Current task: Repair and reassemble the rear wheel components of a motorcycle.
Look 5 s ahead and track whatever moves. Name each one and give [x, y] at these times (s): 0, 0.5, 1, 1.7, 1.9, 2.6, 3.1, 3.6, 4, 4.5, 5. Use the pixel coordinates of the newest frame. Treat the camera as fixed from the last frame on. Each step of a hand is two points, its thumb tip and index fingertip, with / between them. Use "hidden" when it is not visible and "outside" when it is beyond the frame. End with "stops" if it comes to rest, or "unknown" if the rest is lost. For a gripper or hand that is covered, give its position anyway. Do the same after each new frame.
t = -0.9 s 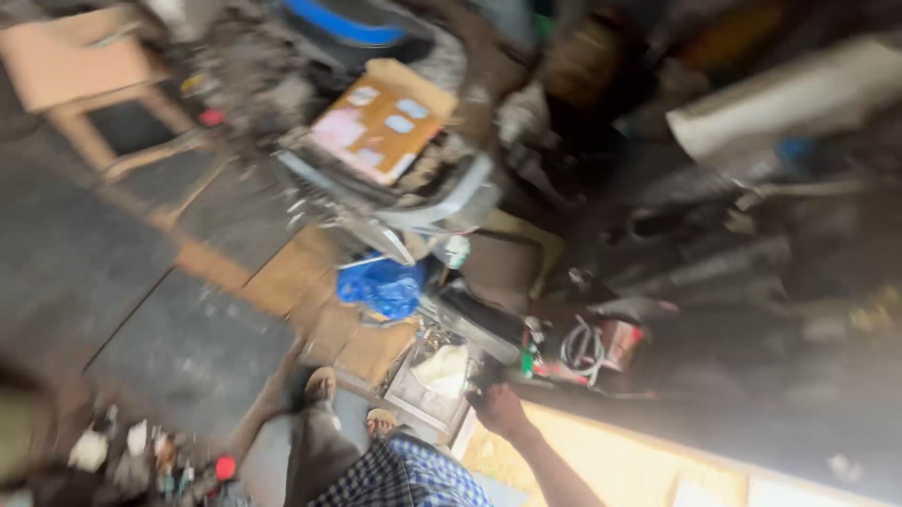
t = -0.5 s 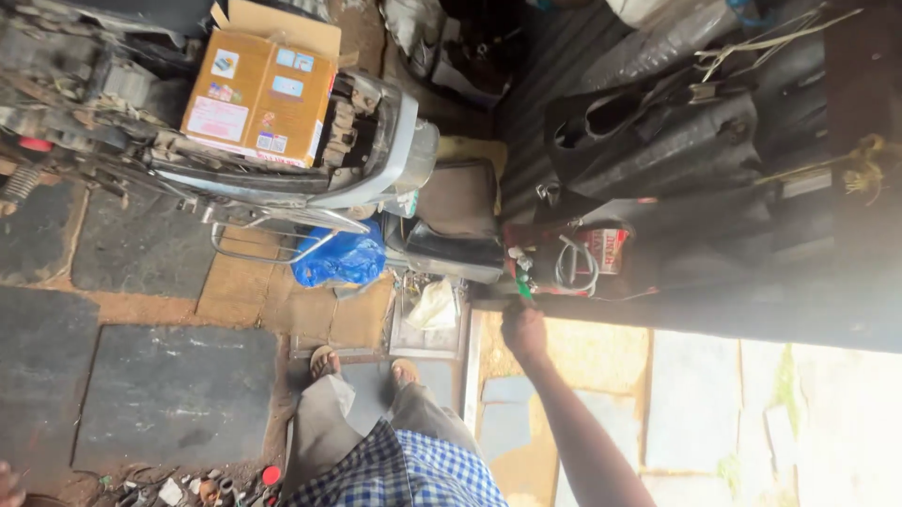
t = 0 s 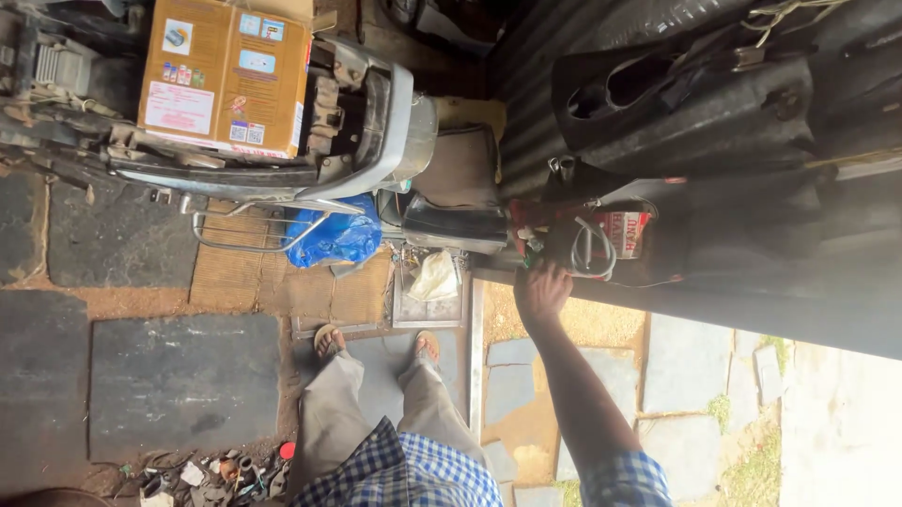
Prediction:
green-handled screwdriver: [533, 261] [556, 284] [619, 386] outside outside outside outside outside outside outside outside
left hand: [155, 458]/[148, 444] [188, 429]/[179, 426] [513, 308]/[505, 293] [580, 321]/[567, 309] [789, 237]/[763, 218] outside outside outside outside outside outside
right hand: [525, 267]/[543, 265] [561, 297]/[568, 301] [628, 426]/[619, 421] [845, 327]/[840, 320] [851, 260]/[852, 252] outside outside outside outside outside outside

